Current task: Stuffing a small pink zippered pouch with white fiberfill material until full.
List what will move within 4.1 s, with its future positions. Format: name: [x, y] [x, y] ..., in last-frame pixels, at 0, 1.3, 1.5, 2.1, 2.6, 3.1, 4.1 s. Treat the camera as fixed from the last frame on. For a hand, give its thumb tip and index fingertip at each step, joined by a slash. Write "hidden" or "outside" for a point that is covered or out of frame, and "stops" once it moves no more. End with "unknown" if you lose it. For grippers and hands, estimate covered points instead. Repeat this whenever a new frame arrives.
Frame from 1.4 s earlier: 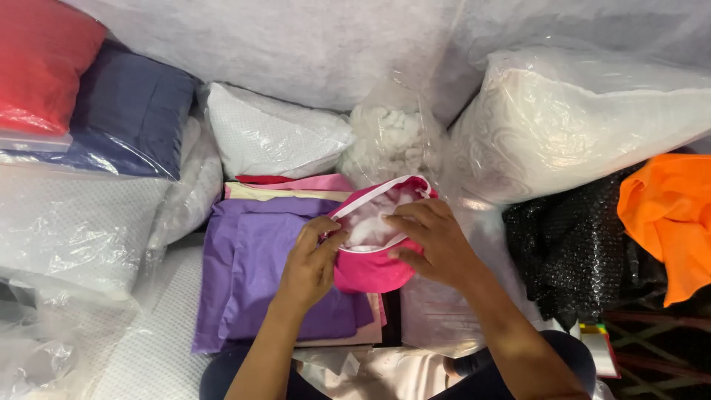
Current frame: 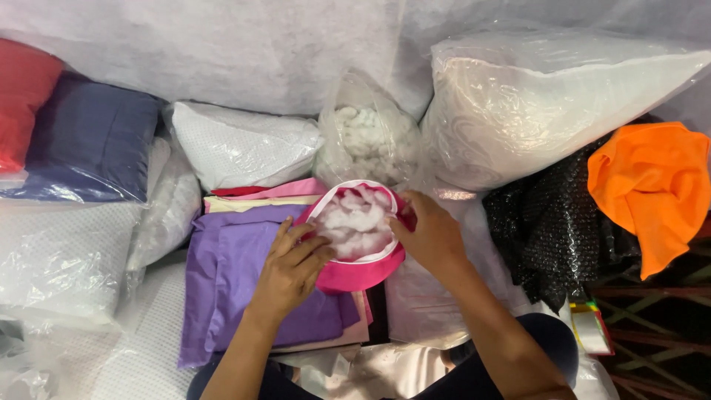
pink zippered pouch: [355, 237] [354, 229] [353, 230] [353, 229] [359, 230] [358, 235] [354, 264]
large white fiberfill clump: hidden hidden hidden [382, 157] [395, 155] [409, 139] [355, 236]
left hand: [329, 260]/[333, 251] [316, 255]/[312, 239] [317, 255]/[312, 239] [319, 264]/[310, 238] [317, 262]/[315, 247] [315, 265]/[315, 246] [318, 266]/[289, 195]
right hand: [393, 224]/[401, 196] [352, 185]/[348, 152] [349, 186]/[347, 173] [391, 151]/[391, 140] [407, 152]/[410, 129] [415, 126]/[428, 105] [372, 234]/[363, 208]

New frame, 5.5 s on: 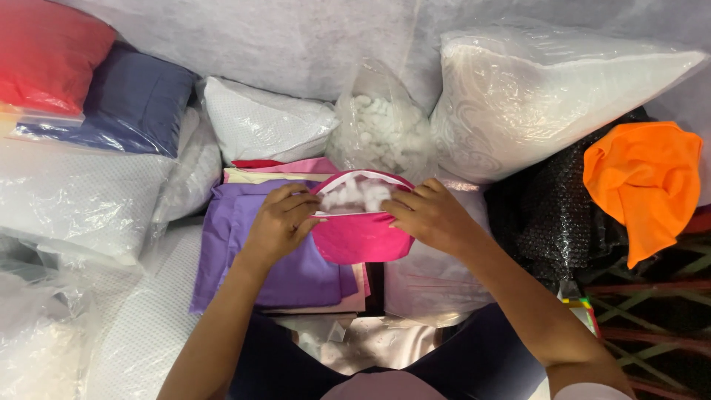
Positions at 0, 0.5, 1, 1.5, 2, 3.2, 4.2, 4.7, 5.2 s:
left hand: [324, 218]/[321, 209] [344, 226]/[345, 218] [345, 235]/[347, 213] [379, 256]/[389, 219] [321, 215]/[318, 206] [317, 214]/[333, 203] [329, 228]/[327, 221] [332, 238]/[324, 222] [315, 198]/[311, 200]
right hand: [387, 223]/[380, 205] [383, 225]/[383, 219] [403, 219]/[402, 219] [420, 219]/[426, 213] [413, 215]/[421, 212] [355, 251]/[338, 226] [400, 229]/[409, 224] [408, 229]/[417, 228] [405, 225]/[413, 213]

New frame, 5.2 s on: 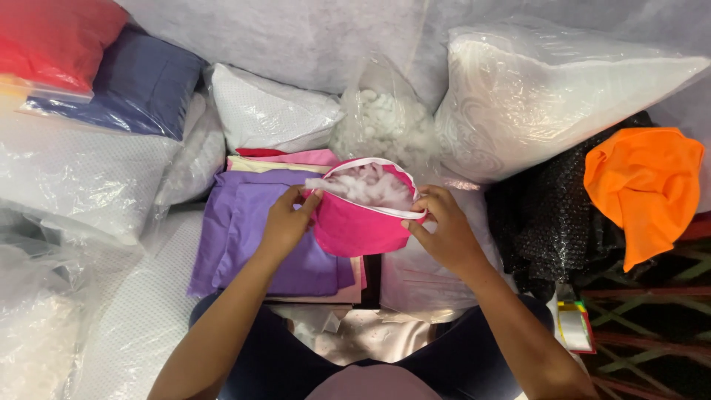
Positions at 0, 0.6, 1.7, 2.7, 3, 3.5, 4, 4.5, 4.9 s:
left hand: [319, 193]/[315, 195] [313, 186]/[308, 189] [310, 206]/[304, 177] [333, 206]/[322, 183] [334, 211]/[320, 184] [332, 214]/[305, 175] [309, 197]/[305, 181] [317, 199]/[309, 181] [305, 212]/[312, 198]
right hand: [407, 223]/[415, 211] [414, 215]/[411, 206] [419, 215]/[408, 207] [342, 234]/[330, 218] [341, 225]/[331, 221] [382, 238]/[386, 225] [387, 236]/[386, 220] [333, 248]/[326, 214] [340, 244]/[327, 211]

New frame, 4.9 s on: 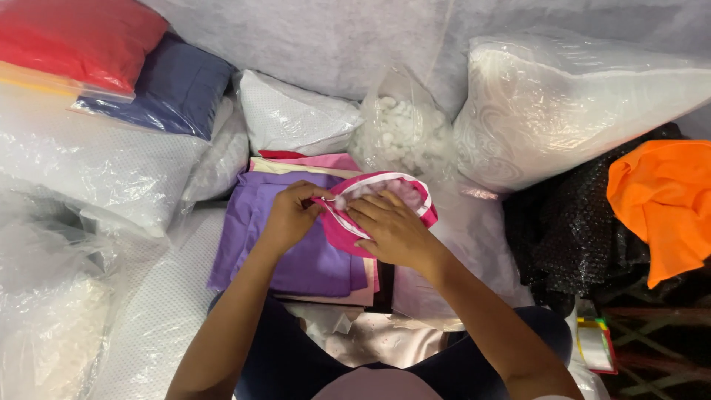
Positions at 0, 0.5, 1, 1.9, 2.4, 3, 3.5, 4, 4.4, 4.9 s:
left hand: [325, 212]/[332, 198] [336, 207]/[339, 196] [325, 203]/[326, 193] [321, 203]/[328, 196] [357, 240]/[359, 224] [364, 240]/[368, 223] [373, 237]/[380, 223] [330, 201]/[329, 196] [313, 195]/[325, 183] [310, 182]/[318, 180]
right hand: [357, 244]/[346, 211] [355, 249]/[350, 212] [405, 228]/[409, 204] [423, 224]/[419, 217] [417, 221]/[407, 224] [415, 238]/[411, 227] [427, 232]/[432, 223] [430, 229]/[432, 216] [430, 222]/[430, 200] [426, 227]/[420, 216]

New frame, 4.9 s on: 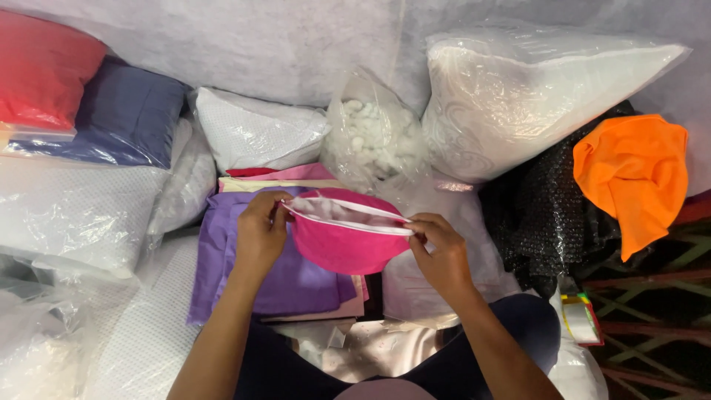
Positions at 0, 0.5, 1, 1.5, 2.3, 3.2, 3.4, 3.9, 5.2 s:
pink zippered pouch: [349, 230] [346, 227] [351, 233] [347, 233] [340, 226] [339, 234] [341, 242] stops
left hand: [286, 203]/[294, 201] [304, 220]/[307, 212] [308, 224]/[310, 215] [304, 224]/[308, 215] [286, 210]/[284, 202] [273, 215]/[277, 211] [276, 219]/[280, 218] [280, 223]/[281, 223] [264, 217]/[267, 215]
right hand: [412, 234]/[404, 225] [369, 260]/[367, 236] [351, 255]/[348, 221] [371, 257]/[369, 233] [394, 228]/[396, 213] [408, 218]/[400, 224] [412, 219]/[395, 222] [410, 227]/[393, 222] [413, 223]/[406, 222]

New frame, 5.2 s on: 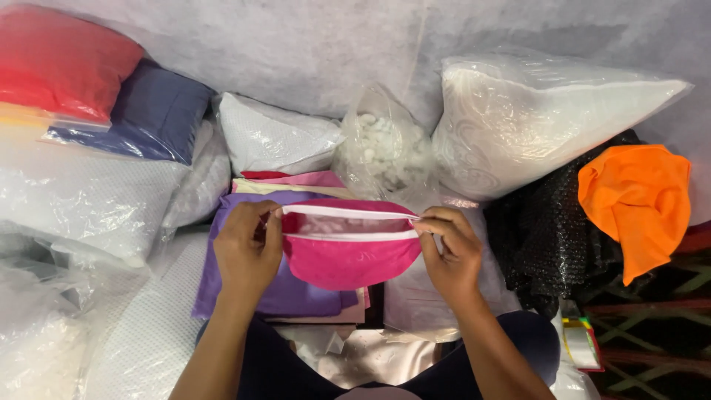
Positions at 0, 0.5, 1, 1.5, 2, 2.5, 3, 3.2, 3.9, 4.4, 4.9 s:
pink zippered pouch: [350, 243] [348, 255] [328, 232] [321, 255] [324, 242] [332, 229] [348, 237] [353, 234] [350, 227] stops
small white fiberfill clump: hidden hidden hidden hidden hidden hidden hidden hidden hidden [392, 158] [390, 176]
left hand: [277, 210]/[280, 209] [285, 224]/[286, 221] [261, 212]/[262, 210] [289, 305]/[310, 295] [273, 282]/[279, 258] [283, 230]/[279, 213] [304, 214]/[297, 201] [311, 212]/[297, 189] [310, 206]/[293, 189] [310, 203]/[290, 177] [304, 194]/[301, 187]
right hand: [420, 228]/[413, 226] [415, 233]/[402, 235] [389, 216]/[387, 190] [380, 255]/[373, 222] [388, 254]/[379, 221] [389, 246]/[383, 214] [393, 177]/[388, 169] [372, 167]/[370, 138] [380, 164]/[380, 164] [388, 158]/[395, 149] [396, 182]/[392, 154]

